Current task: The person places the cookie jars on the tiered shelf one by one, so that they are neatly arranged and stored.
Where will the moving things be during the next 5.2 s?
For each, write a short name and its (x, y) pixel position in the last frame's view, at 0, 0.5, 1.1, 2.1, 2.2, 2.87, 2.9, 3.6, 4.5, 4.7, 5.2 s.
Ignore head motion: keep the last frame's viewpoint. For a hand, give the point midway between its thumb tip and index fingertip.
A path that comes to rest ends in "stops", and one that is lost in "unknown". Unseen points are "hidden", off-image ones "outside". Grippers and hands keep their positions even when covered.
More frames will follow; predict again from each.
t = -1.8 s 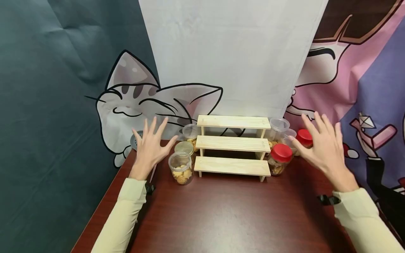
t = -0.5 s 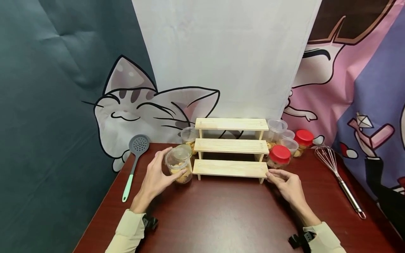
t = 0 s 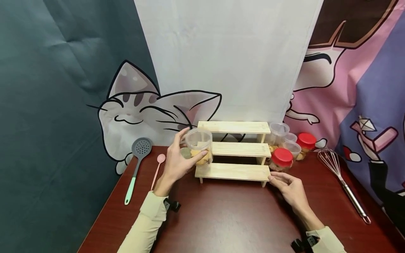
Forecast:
wide clear cookie jar: (200, 146) (227, 132) (246, 121) (260, 116) stops
left hand: (196, 140) (226, 124) (246, 111) (256, 121) (256, 121) (221, 132) (218, 133) (187, 152) (185, 161) (184, 159) (181, 151)

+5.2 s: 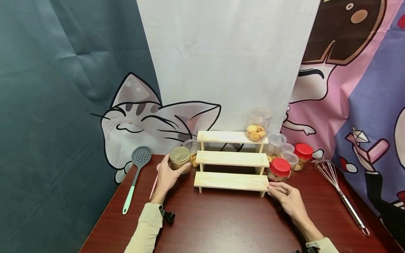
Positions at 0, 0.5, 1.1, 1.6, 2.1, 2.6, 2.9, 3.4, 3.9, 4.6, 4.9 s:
gold-lidded glass cookie jar: (180, 159) (181, 149) (204, 137) (218, 132) (228, 127) (233, 125) stops
left hand: (181, 159) (181, 147) (205, 136) (219, 129) (228, 126) (233, 123) (231, 129) (229, 131) (206, 132) (188, 144) (189, 148)

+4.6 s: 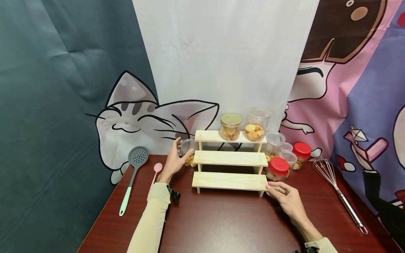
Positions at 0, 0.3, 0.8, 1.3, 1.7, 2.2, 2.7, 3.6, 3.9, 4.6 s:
tall clear-lidded cookie jar: (188, 153) (188, 152) (187, 152) (183, 143) (184, 136) (184, 125) (196, 122) (206, 123) stops
left hand: (185, 144) (187, 148) (186, 148) (180, 139) (181, 132) (182, 121) (193, 116) (206, 125) (205, 132) (194, 146)

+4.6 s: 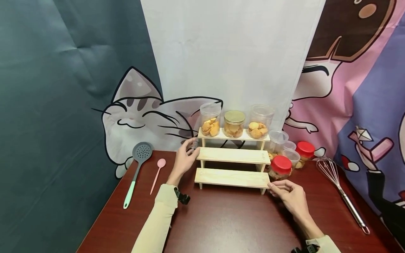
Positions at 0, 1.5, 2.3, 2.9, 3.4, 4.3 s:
red-lidded cookie jar: (280, 168) (280, 171) (286, 155) (244, 145) (225, 143) (222, 141)
left hand: (197, 143) (198, 169) stops
right hand: (271, 184) (283, 164) (289, 144) (247, 136) (225, 136) (223, 132)

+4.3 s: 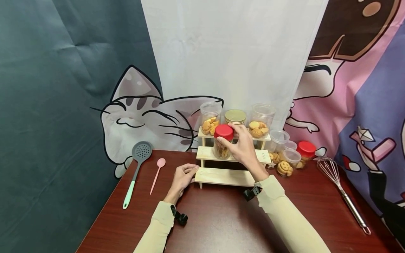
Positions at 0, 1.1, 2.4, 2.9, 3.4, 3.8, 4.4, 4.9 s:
small clear jar of smiley cookies: (289, 162) (289, 162) (288, 163) (282, 152) (260, 144) (241, 146) (237, 143) (237, 143)
right hand: (223, 132) (285, 151) (292, 160) (286, 149) (264, 140) (243, 141) (239, 139) (257, 147)

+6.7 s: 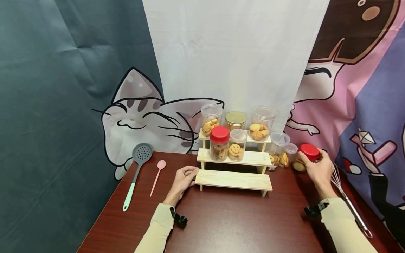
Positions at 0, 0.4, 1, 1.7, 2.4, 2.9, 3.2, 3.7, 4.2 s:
red-lidded cookie jar: (306, 157) (305, 159) (293, 159) (270, 150) (253, 145) stops
right hand: (311, 151) (310, 153) (297, 152) (273, 143) (256, 138) (258, 142) (272, 144) (287, 143) (283, 141)

